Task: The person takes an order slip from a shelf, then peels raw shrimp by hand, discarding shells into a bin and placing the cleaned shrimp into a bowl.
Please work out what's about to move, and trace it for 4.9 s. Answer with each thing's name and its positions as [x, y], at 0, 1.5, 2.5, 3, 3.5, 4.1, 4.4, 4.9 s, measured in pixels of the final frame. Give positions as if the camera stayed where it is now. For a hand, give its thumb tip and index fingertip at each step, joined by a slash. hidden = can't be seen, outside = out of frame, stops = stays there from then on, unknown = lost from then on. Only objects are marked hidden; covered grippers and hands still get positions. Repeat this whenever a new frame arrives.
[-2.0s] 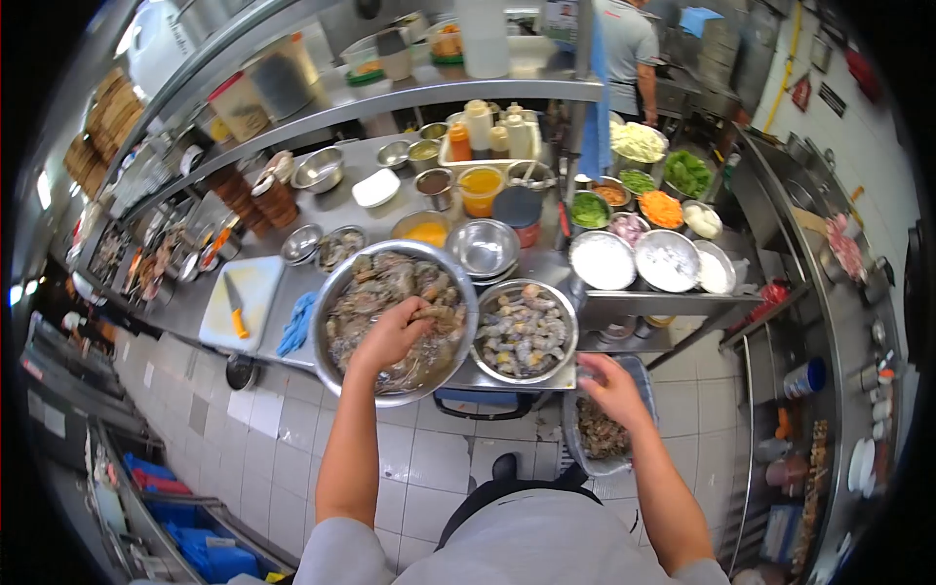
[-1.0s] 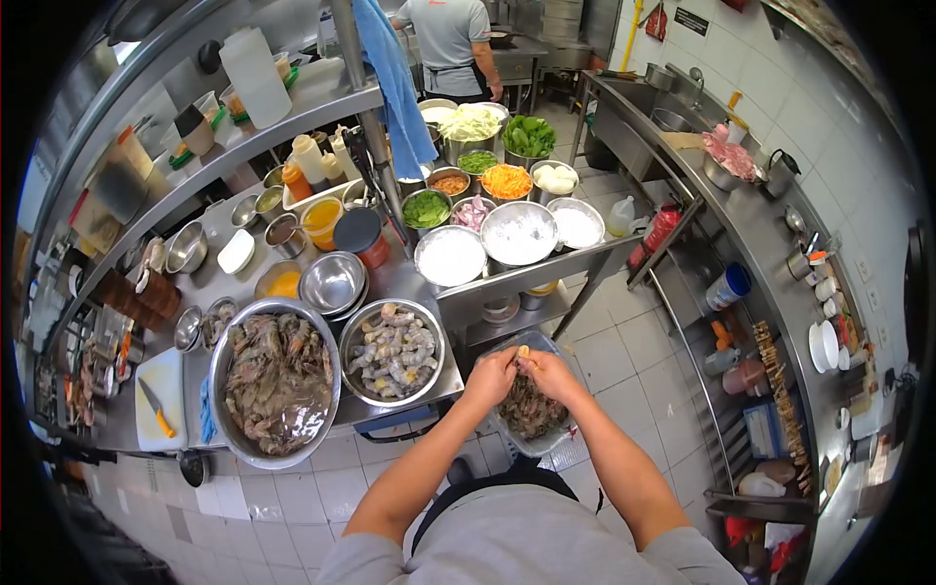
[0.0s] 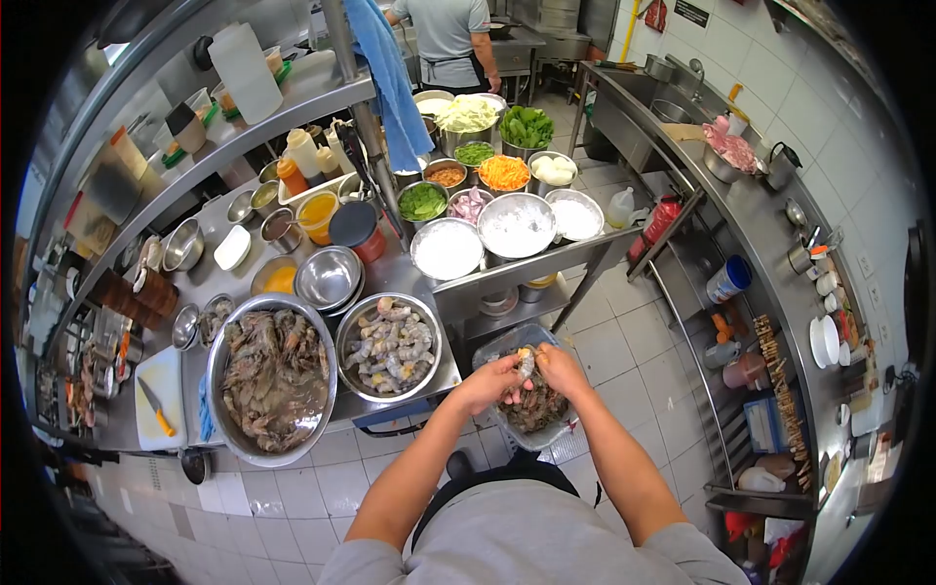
raw shrimp: hidden hidden hidden [265, 425] [300, 367] [517, 369] [521, 367] [525, 363]
left hand: [522, 376]/[534, 362] [509, 376]/[501, 372] [245, 405]/[242, 393] [263, 434]/[259, 422] [292, 378]/[299, 374] [507, 374]/[519, 353] [513, 371]/[514, 353] [518, 370]/[519, 352]
right hand: [540, 351]/[541, 353] [528, 358]/[533, 363] [556, 395]/[557, 384] [543, 393]/[542, 383] [469, 372]/[461, 349] [513, 370]/[518, 373] [518, 370]/[524, 374] [521, 367]/[523, 362]

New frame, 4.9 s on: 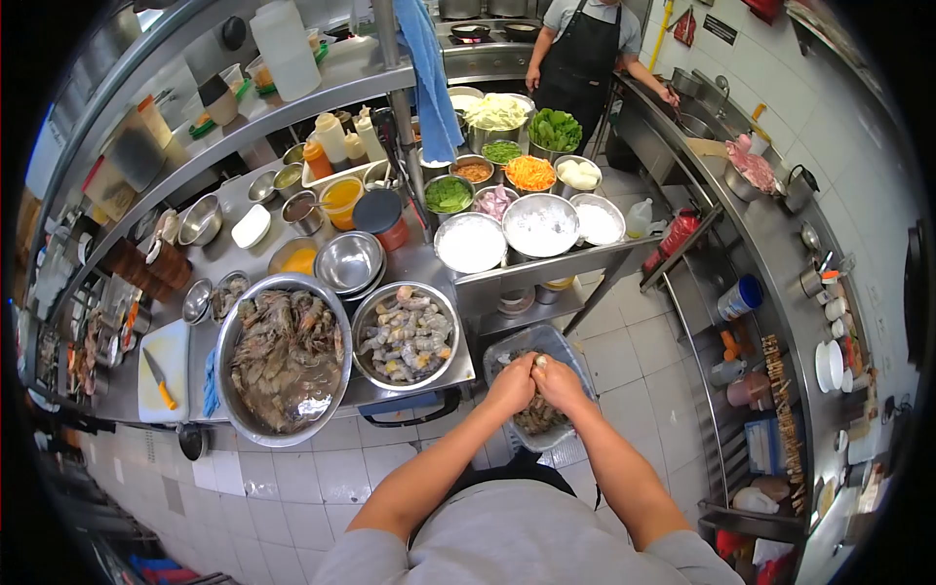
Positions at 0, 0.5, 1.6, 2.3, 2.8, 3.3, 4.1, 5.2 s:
raw shrimp: [540, 361] [543, 358] [525, 362] [370, 338] hidden hidden hidden hidden
raw shrimp: hidden hidden hidden hidden hidden [249, 357] [528, 351] [546, 352]
left hand: [533, 368]/[535, 350] [543, 365]/[553, 342] [521, 367]/[515, 356] [370, 342]/[366, 326] [271, 393]/[267, 378] [245, 365]/[245, 349] [512, 354]/[526, 333] [542, 358]/[549, 341]
right hand: [536, 365]/[537, 361] [559, 353]/[551, 358] [535, 360]/[537, 364] [560, 383]/[564, 359] [570, 390]/[570, 377] [535, 370]/[531, 356] [527, 354]/[527, 353] [548, 355]/[543, 348]

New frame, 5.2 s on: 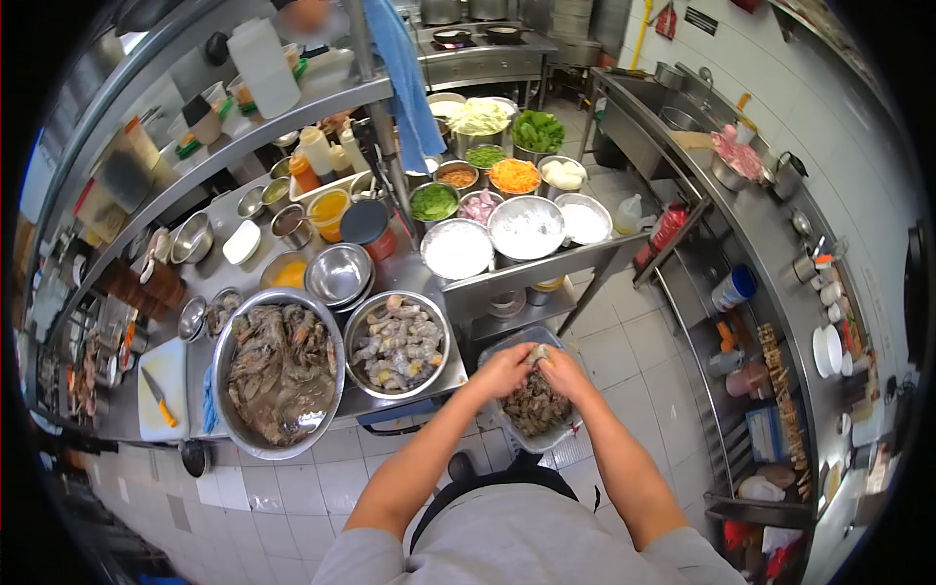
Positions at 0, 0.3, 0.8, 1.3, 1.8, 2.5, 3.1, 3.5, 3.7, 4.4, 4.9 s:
raw shrimp: [537, 354] [536, 356] [511, 350] [519, 358] [507, 362] [347, 336] hidden hidden hidden hidden hidden
raw shrimp: hidden hidden hidden hidden hidden hidden [272, 400] [304, 348] [414, 342] [521, 359] [517, 364]
left hand: [532, 360]/[540, 343] [535, 368]/[543, 342] [514, 356]/[517, 341] [513, 356]/[510, 346] [506, 366]/[498, 355] [346, 341]/[341, 331] [275, 402]/[271, 392] [289, 356]/[292, 345] [403, 349]/[408, 340] [510, 362]/[514, 340] [511, 369]/[511, 350]
right hand: [539, 357]/[534, 350] [538, 350]/[527, 351] [546, 360]/[544, 343] [530, 360]/[523, 363] [518, 357]/[522, 364] [561, 393]/[563, 370] [542, 376]/[541, 366] [468, 355]/[461, 332] [442, 358]/[436, 328] [519, 361]/[526, 362] [515, 364]/[521, 362]

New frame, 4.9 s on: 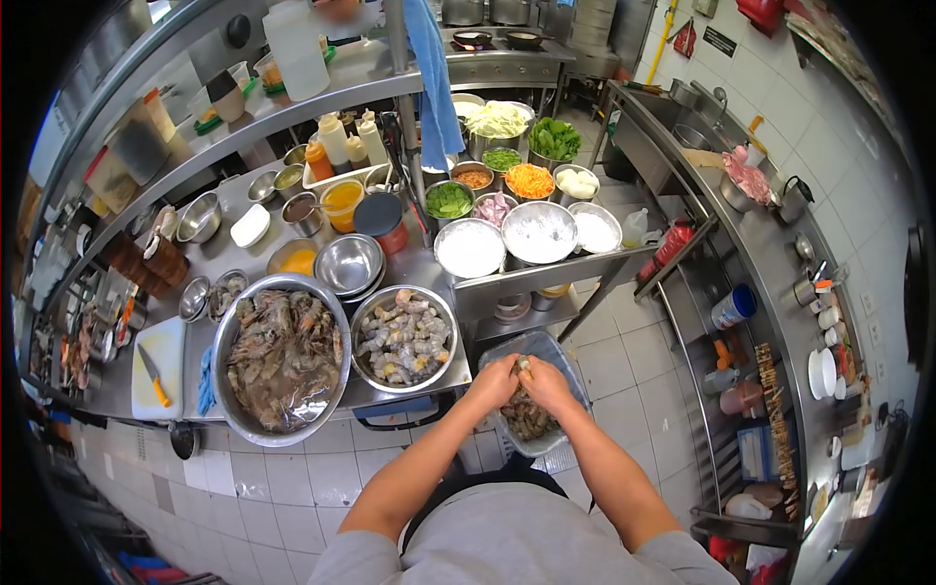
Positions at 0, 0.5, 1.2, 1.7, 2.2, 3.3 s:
raw shrimp: [522, 366] [518, 369] [527, 366] [528, 365] [497, 361] hidden
left hand: [516, 370]/[517, 351] [508, 372]/[510, 361] [531, 372]/[534, 361] [530, 367]/[527, 356] [493, 368]/[491, 360] [252, 367]/[255, 365]
right hand: [520, 365]/[526, 364] [521, 372]/[526, 369] [558, 374]/[561, 365] [542, 368]/[535, 372] [556, 356]/[557, 358] [543, 388]/[542, 378]

